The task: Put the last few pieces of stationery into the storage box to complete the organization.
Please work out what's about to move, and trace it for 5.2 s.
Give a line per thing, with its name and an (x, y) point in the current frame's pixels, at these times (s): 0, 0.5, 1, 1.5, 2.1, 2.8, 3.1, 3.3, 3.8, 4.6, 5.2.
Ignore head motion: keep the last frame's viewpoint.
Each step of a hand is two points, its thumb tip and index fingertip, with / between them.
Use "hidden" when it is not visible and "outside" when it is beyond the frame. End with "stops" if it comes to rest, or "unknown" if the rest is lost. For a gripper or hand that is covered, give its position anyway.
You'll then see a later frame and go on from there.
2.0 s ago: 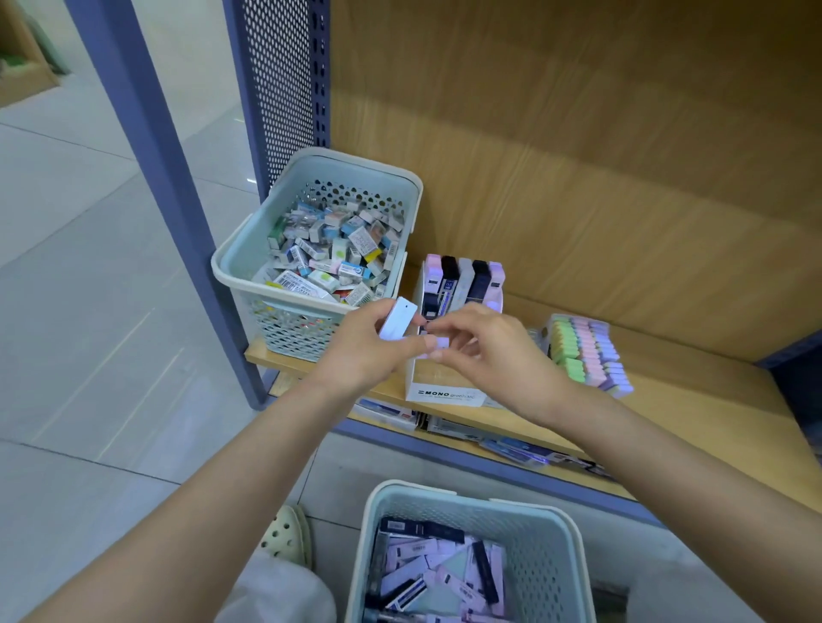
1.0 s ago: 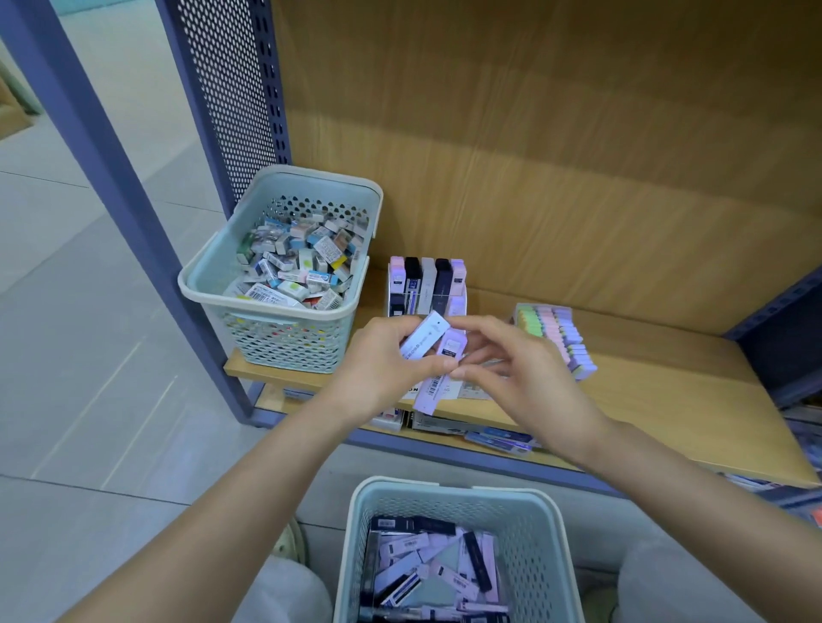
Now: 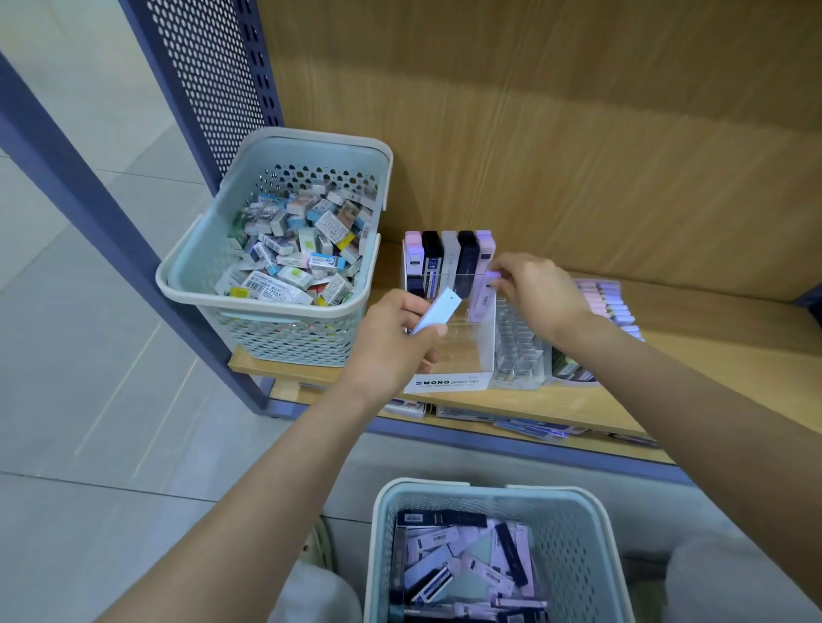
light blue pencil lead case: (437, 312) (437, 323) (476, 360) (527, 303) (468, 289) (463, 302) stops
left hand: (441, 321)/(436, 310) (436, 326)/(432, 316) (488, 338)/(495, 338) (461, 334)/(475, 306) (442, 347)/(447, 307) (450, 348)/(449, 303) (450, 350)/(449, 305) (446, 351)/(449, 305) (466, 507)/(477, 479) (435, 611)/(441, 615) (510, 555)/(509, 546)
right hand: (500, 274)/(492, 267) (515, 302)/(495, 280) (469, 391)/(465, 299) (528, 290)/(533, 270) (466, 274)/(465, 262) (459, 287)/(456, 280) (484, 312)/(473, 290) (494, 324)/(472, 301) (547, 537)/(527, 499) (481, 595)/(474, 573) (509, 563)/(509, 553)

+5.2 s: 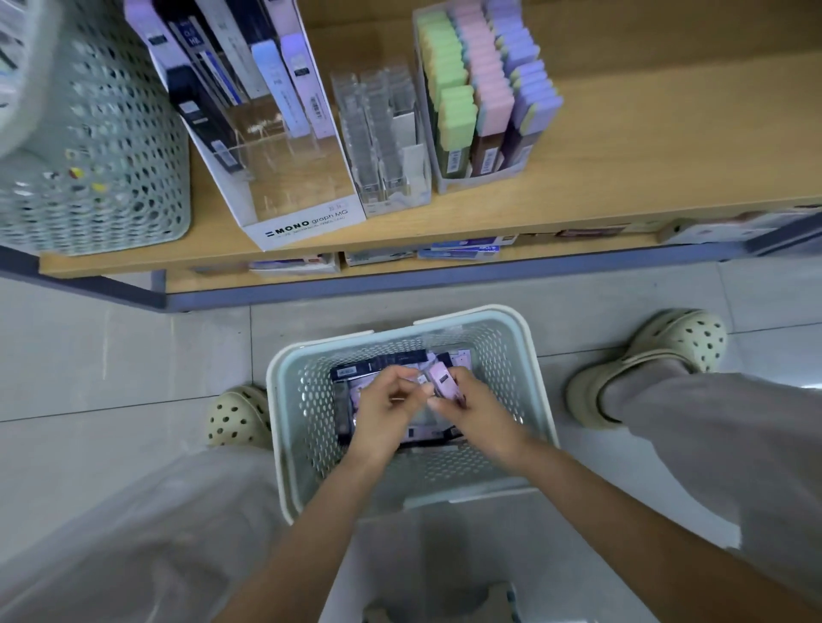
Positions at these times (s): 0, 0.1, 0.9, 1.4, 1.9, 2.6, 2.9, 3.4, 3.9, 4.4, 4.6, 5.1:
pink-purple pencil lead case: (443, 382) (459, 380) (505, 384) (510, 387) (517, 400) (471, 459) (384, 415) (320, 118) (276, 70) (280, 78) (285, 81) (261, 55)
clear pencil lead case: (423, 378) (438, 374) (487, 388) (491, 390) (495, 397) (435, 468) (350, 438) (50, 243) (35, 168) (52, 168) (45, 175) (12, 163)
lavender pencil lead case: hidden hidden hidden (428, 406) (445, 364) (348, 371) (191, 322) outside outside outside outside outside
pale pink pencil lead case: hidden hidden (425, 434) (446, 429) (479, 422) (424, 460) (314, 438) (48, 287) outside outside outside outside
left hand: (428, 387)/(423, 381) (440, 381)/(438, 376) (432, 444)/(426, 420) (427, 416)/(428, 391) (465, 384)/(475, 373) (418, 377)/(421, 375) (299, 330)/(296, 326) outside outside outside outside outside
right hand: (427, 395)/(426, 386) (442, 395)/(442, 383) (487, 399)/(490, 392) (492, 401)/(493, 396) (493, 408)/(495, 402) (431, 447)/(416, 423) (362, 407)/(345, 387) (341, 95)/(321, 81) (287, 26)/(288, 31) (295, 51)/(298, 49) (305, 54)/(293, 45) outside/(22, 140)

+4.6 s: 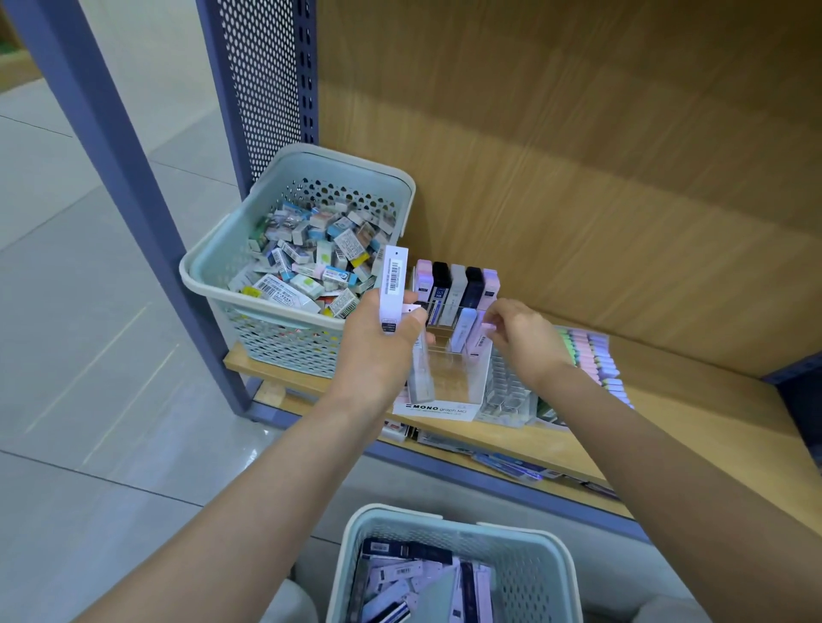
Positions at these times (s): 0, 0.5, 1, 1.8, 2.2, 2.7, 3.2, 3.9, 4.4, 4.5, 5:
clear pencil lead case: (420, 369) (413, 360) (513, 356) (534, 367) (529, 359) hidden hidden hidden hidden hidden hidden
lavender pencil lead case: (393, 288) (374, 279) (448, 303) (485, 303) (486, 305) (529, 365) (540, 414) (515, 309) (482, 337) (481, 336) (503, 340)
pale pink pencil lead case: (411, 312) (394, 337) (449, 378) (475, 364) (478, 364) (486, 411) (489, 387) (399, 319) (441, 334) (446, 338) (458, 359)
left hand: (419, 300)/(424, 290) (416, 293)/(412, 283) (465, 318)/(476, 305) (494, 323)/(519, 315) (501, 326)/(517, 318) (536, 387)/(539, 381) (531, 351)/(542, 346) (403, 320)/(412, 291) (440, 338)/(461, 318) (448, 343)/(457, 326) (472, 349)/(461, 323)
right hand: (495, 325)/(488, 317) (427, 340)/(417, 350) (534, 362)/(521, 361) (540, 353)/(534, 350) (539, 359)/(530, 352) (533, 352)/(537, 349) (522, 426)/(536, 375) (521, 296)/(514, 297) (492, 331)/(487, 318) (499, 333)/(491, 318) (481, 373)/(477, 358)

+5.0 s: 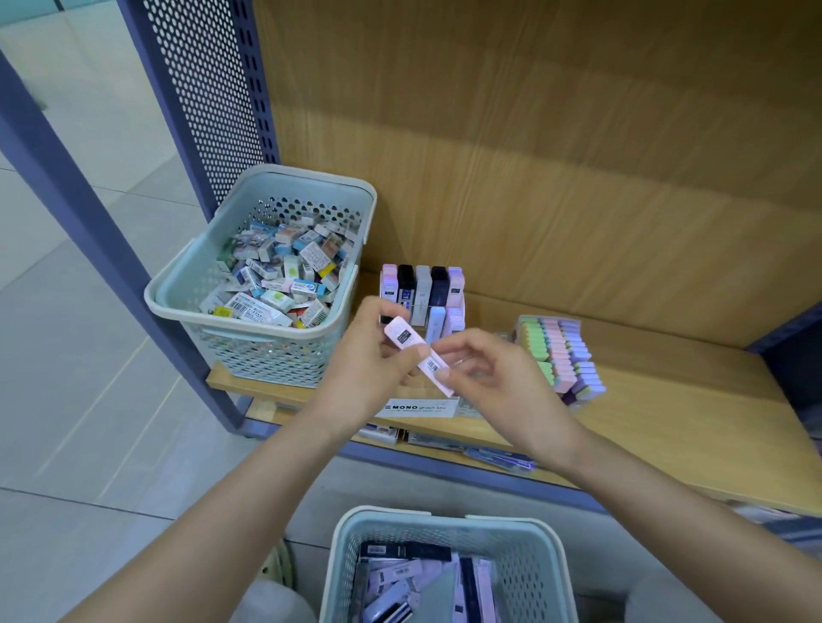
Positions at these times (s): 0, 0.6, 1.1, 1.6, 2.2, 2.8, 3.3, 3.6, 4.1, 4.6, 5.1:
pale pink pencil lead case: (420, 356) (477, 405) (501, 319) (453, 334) (451, 342) stops
navy pencil lead case: hidden hidden hidden hidden hidden hidden (417, 591) (426, 604) (463, 589) outside (561, 601)
navy pencil lead case: hidden hidden hidden hidden hidden hidden hidden hidden (415, 565) (449, 610) outside
left hand: (424, 344)/(411, 320) (471, 406)/(457, 404) (423, 366)/(436, 336) (422, 375)/(430, 336) (409, 399)/(432, 353) (397, 598)/(410, 559) (386, 583)/(387, 535) (397, 580)/(394, 557) (421, 572)/(416, 574) (467, 605)/(468, 591) (472, 601)/(484, 589)
right hand: (433, 366)/(426, 352) (473, 406)/(466, 397) (515, 309)/(513, 299) (458, 324)/(456, 318) (489, 415)/(467, 364) (466, 591)/(444, 544) (437, 573)/(429, 547) (442, 618)/(445, 588) (469, 591)/(465, 588) outside outside/(545, 622)

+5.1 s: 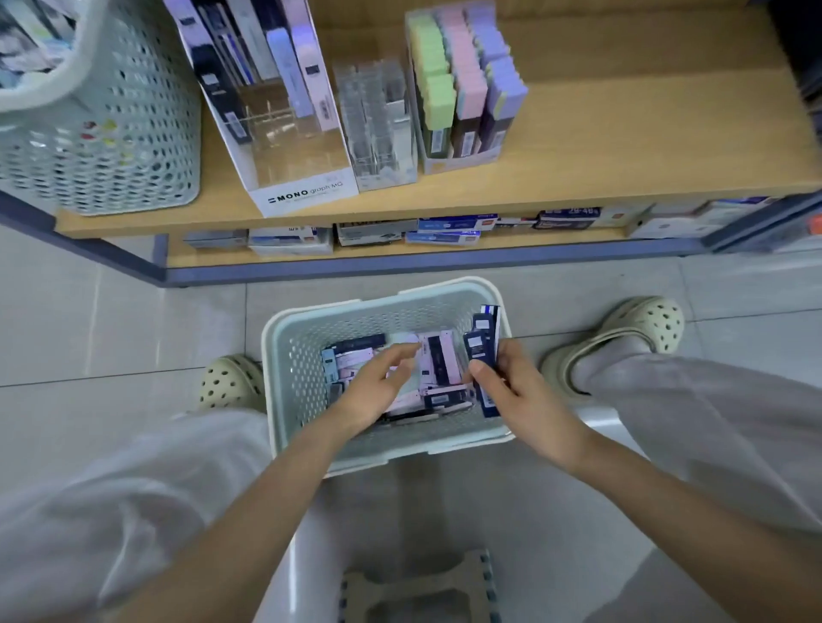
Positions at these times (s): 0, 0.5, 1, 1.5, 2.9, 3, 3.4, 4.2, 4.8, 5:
navy pencil lead case: (484, 337) (514, 345) (510, 340) (502, 340) (285, 108) (256, 90) (202, 50) (169, 79) (163, 60) (161, 54)
navy pencil lead case: (483, 371) (516, 378) (513, 373) (516, 380) (68, 125) (43, 120) outside outside (71, 80) (179, 73)
blue-white striped pencil lead case: (491, 317) (523, 331) (518, 327) (490, 335) outside outside outside outside (36, 141) (44, 149)
blue-white striped pencil lead case: hidden hidden (414, 402) (470, 336) outside outside outside outside outside outside
left hand: (414, 361)/(425, 350) (414, 413)/(408, 412) (407, 399)/(406, 404) (488, 332)/(482, 345) (6, 29)/(22, 22) outside outside outside outside outside/(4, 59)
right hand: (470, 361)/(471, 358) (502, 367)/(507, 365) (498, 361)/(500, 359) (504, 363)/(485, 358) (235, 82)/(224, 93) (206, 66)/(210, 64) (176, 31)/(176, 6) (139, 67)/(129, 38) (75, 59)/(39, 8) outside/(175, 29)

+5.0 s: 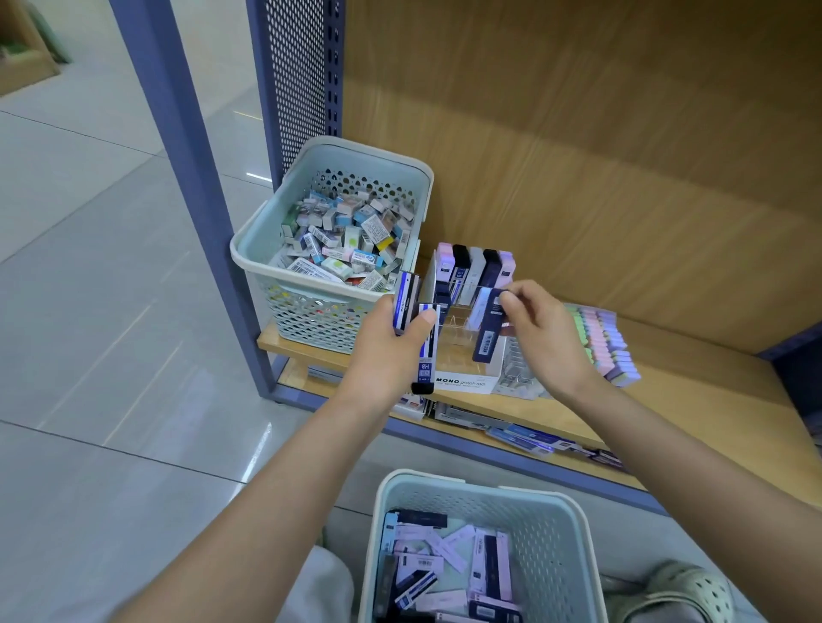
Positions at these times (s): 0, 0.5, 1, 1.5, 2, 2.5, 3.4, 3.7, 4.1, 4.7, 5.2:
navy pencil lead case: (489, 326) (444, 311) (447, 305) (448, 305) (444, 331) (436, 332) (442, 327) stops
blue-white striped pencil lead case: (424, 349) (414, 343) (413, 345) (407, 347) (410, 351) (411, 354) (432, 357) (452, 350) (496, 319) (449, 347) (449, 336)
blue-white striped pencil lead case: (405, 302) (391, 298) (392, 298) (388, 302) (390, 307) (393, 310) (415, 315) (427, 311) (396, 303) (401, 310) (425, 335)
left hand: (429, 300)/(434, 306) (412, 294)/(418, 302) (413, 298)/(417, 308) (406, 300)/(410, 310) (410, 305)/(411, 315) (412, 308)/(413, 318) (433, 322)/(447, 317) (445, 319)/(458, 313) (397, 316)/(401, 307) (397, 315)/(402, 299) (425, 324)/(411, 305)
right hand: (504, 291)/(492, 304) (455, 293)/(456, 285) (464, 286)/(456, 278) (464, 295)/(461, 284) (452, 316)/(449, 309) (448, 323)/(441, 315) (440, 337)/(436, 317) (438, 372)/(448, 357) (502, 321)/(509, 313) (459, 337)/(456, 327) (469, 327)/(456, 308)

